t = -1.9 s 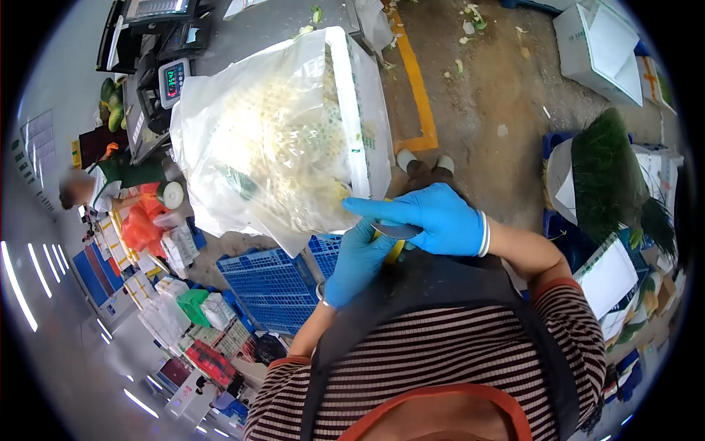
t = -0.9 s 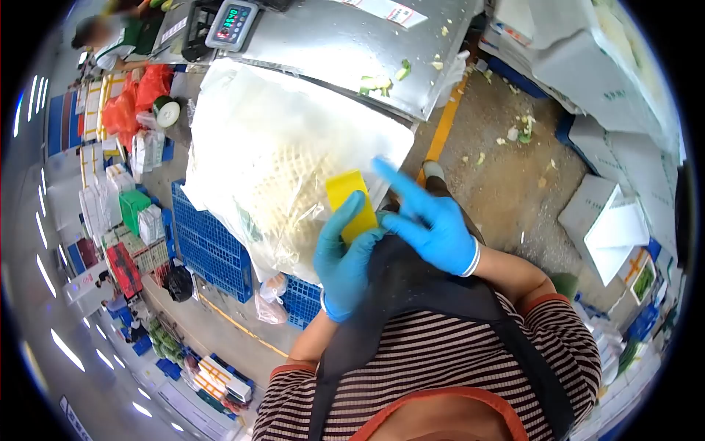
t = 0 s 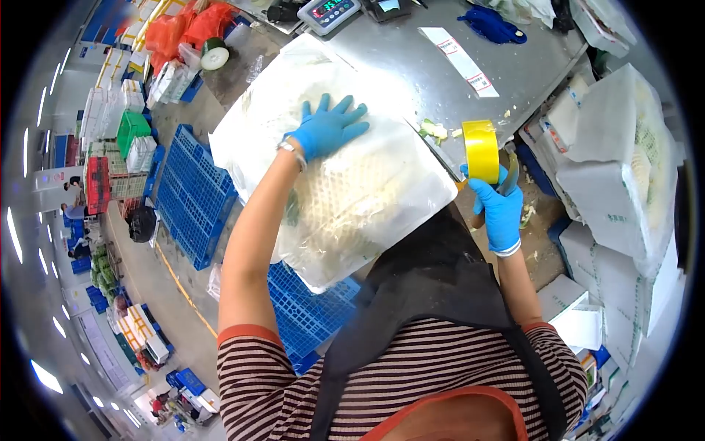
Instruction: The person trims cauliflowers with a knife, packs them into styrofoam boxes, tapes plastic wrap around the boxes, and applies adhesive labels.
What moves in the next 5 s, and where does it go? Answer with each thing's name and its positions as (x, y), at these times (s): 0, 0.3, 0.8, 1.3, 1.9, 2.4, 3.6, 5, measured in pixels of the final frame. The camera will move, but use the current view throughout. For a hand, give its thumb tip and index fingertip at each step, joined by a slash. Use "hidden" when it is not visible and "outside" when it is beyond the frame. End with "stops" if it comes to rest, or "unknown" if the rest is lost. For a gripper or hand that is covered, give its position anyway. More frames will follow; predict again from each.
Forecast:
yellow tape roll: (480, 151) (477, 110) (442, 76) (409, 91) (272, 146) (227, 253) hidden (320, 313)
wooden-handled knife: (501, 190) (503, 136) (487, 79) hidden hidden (473, 146) hidden hidden
left hand: (366, 131)/(361, 109) (363, 126)/(363, 121) (463, 53)/(456, 58) (434, 53)/(420, 67) (260, 134)/(263, 135) (221, 248)/(219, 249) (284, 222)/(286, 213) (311, 305)/(317, 306)
right hand: (471, 181)/(472, 168) (477, 127)/(475, 120) (479, 82)/(467, 63) (435, 33)/(444, 39) (402, 99)/(406, 100) (451, 102)/(443, 113) (280, 219)/(279, 215) (296, 329)/(292, 291)

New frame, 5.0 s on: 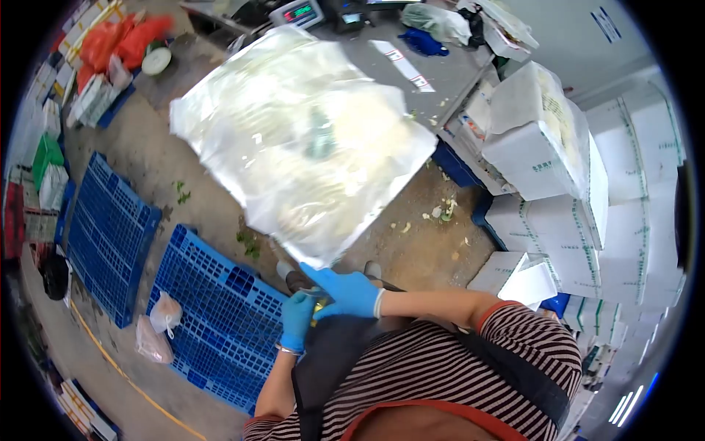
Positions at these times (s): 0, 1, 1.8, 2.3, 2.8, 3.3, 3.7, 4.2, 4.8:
yellow tape roll: (317, 310) (476, 158) (367, 71) stops
wooden-handled knife: hidden (492, 154) (443, 65) (453, 72) stops
label backing strip: (402, 66) (402, 66) (402, 66) (402, 66) (420, 68) (413, 69) stops
red and white adhesive label: (395, 57) (395, 57) (395, 57) (395, 57) (427, 49) (424, 42) (447, 63) (451, 201) (403, 174)
left hand: (313, 294)/(318, 295) (486, 143)/(476, 131) (389, 65)/(388, 58) (415, 77)/(403, 86) (427, 63)/(421, 65) (427, 60)/(417, 62) (455, 60)/(457, 65) (453, 208)/(448, 204) (433, 284)/(424, 282)
right hand: (319, 317)/(305, 263) (494, 146)/(489, 135) (447, 65)/(444, 54) (424, 83)/(416, 67) (438, 53)/(432, 45) (430, 37)/(427, 40) (460, 70)/(456, 63) (458, 197)/(450, 194) (409, 176)/(413, 171)

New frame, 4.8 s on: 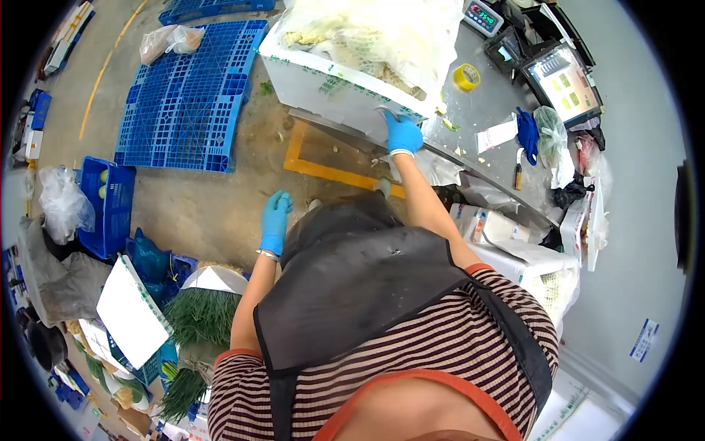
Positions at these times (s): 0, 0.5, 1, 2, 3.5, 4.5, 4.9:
plastic-covered styrofoam box of cauliflowers: (363, 61) (363, 61) (363, 61) (369, 50) (268, 27) (164, 124) (164, 122)
left hand: (285, 195)/(286, 191) (267, 204)/(271, 201) (271, 214)/(273, 211) (246, 56)/(252, 67) (185, 102)/(200, 96) (170, 194)/(179, 183) (189, 167)/(189, 166)
right hand: (389, 112)/(397, 123) (377, 110)/(385, 116) (374, 138)/(375, 132) (466, 29)/(459, 30) outside (119, 77)/(120, 76) (131, 74)/(133, 76)

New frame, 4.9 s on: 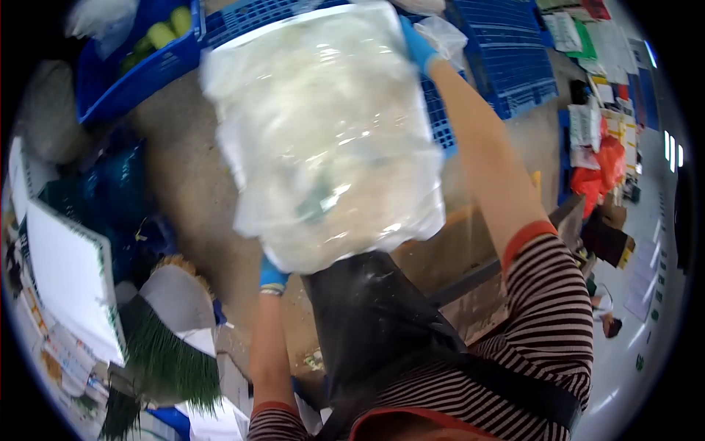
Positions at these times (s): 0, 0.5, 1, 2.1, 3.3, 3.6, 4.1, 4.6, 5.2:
plastic-covered styrofoam box of cauliflowers: (325, 138) (349, 111) stops
open white styrofoam box: hidden (207, 394) (207, 394) (207, 394) (249, 382) (262, 394) (303, 383) (329, 372) (413, 343)
white styrofoam lid: hidden (205, 406) (205, 406) (205, 406) (234, 397) (252, 384) (217, 415) (230, 388) (260, 374)
left hand: (291, 250)/(289, 236) (311, 317)/(317, 311) (313, 396)/(320, 386) outside/(320, 438) (274, 420)/(280, 418) (295, 431)/(304, 431) (327, 420)/(336, 415) (363, 424)/(373, 417) outside
right hand: (407, 26)/(396, 27) (475, 247)/(474, 246) (405, 224)/(405, 229) (237, 422)/(235, 417) (267, 432)/(264, 428) outside outside outside (282, 436)/(285, 432)

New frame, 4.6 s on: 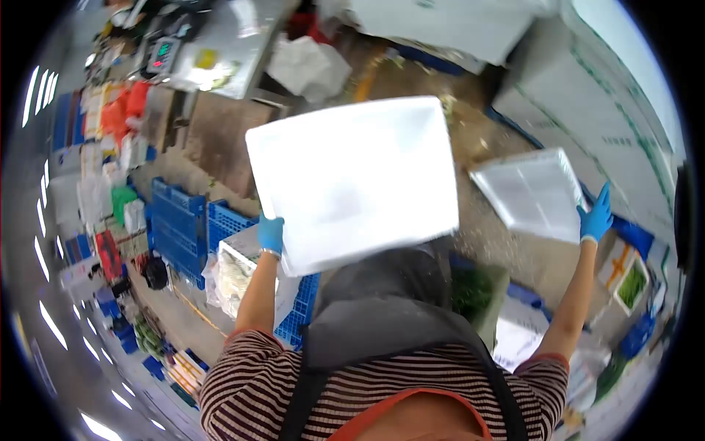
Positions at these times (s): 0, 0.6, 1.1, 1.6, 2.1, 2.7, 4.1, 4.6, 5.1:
open white styrofoam box: (355, 182) (225, 238) (168, 209) (167, 154) (156, 134) (157, 115) stops
white styrofoam lid: (531, 196) (494, 153) stops
left hand: (281, 219)/(275, 210) (208, 344)/(208, 338) (205, 262)/(211, 249) (186, 176)/(197, 171) (185, 144)/(196, 152) outside (179, 48)/(180, 50) (176, 54)/(176, 55) (185, 54)/(185, 57)
right hand: (583, 209)/(604, 183) (478, 182)/(482, 167) (432, 155)/(431, 142) (402, 133)/(407, 125) (351, 98)/(358, 88) unknown

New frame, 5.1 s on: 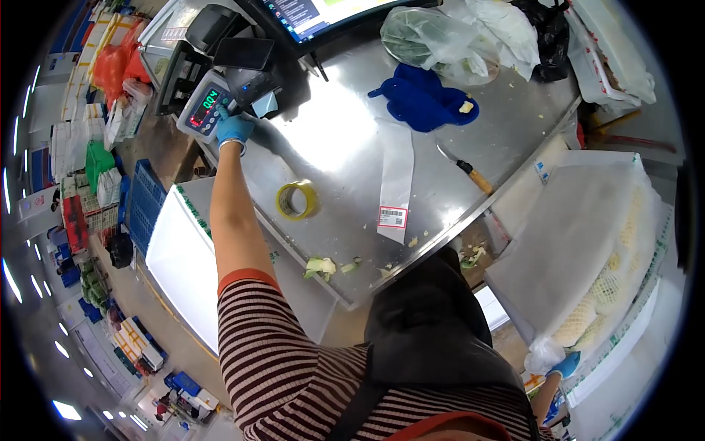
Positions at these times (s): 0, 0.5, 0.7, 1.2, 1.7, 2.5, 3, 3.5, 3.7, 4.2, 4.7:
cauliflower in foam net: (605, 287) (605, 287) (605, 287) (607, 295) (620, 302) (431, 316) (181, 333) (214, 325) (217, 331) (222, 317) (245, 317)
leafy cauliflower in foam net: (576, 322) (576, 322) (576, 322) (576, 322) (576, 322) (576, 328) (580, 325) (585, 310) (589, 309) (579, 312) (632, 319)
loose translucent plastic sheet: (608, 254) (608, 254) (602, 294) (613, 294) (618, 344) stops
left hand: (246, 121)/(243, 119) (260, 126)/(253, 125) (349, 110)/(333, 94) (606, 297)/(632, 289) (627, 308)/(640, 293) (400, 384)/(401, 367) (177, 368)/(174, 351) (203, 352)/(202, 340) (208, 360)/(208, 348) (213, 344)/(214, 331) (234, 337)/(220, 330)
right hand: (577, 351)/(577, 346) (570, 348)/(572, 345) (575, 352)/(580, 351) (606, 330)/(613, 323) (589, 400)/(605, 377) (589, 326)/(596, 303) (588, 324)/(601, 309) (607, 303)/(616, 290) (614, 303)/(623, 288) (596, 321)/(597, 308) (640, 372)/(645, 353)

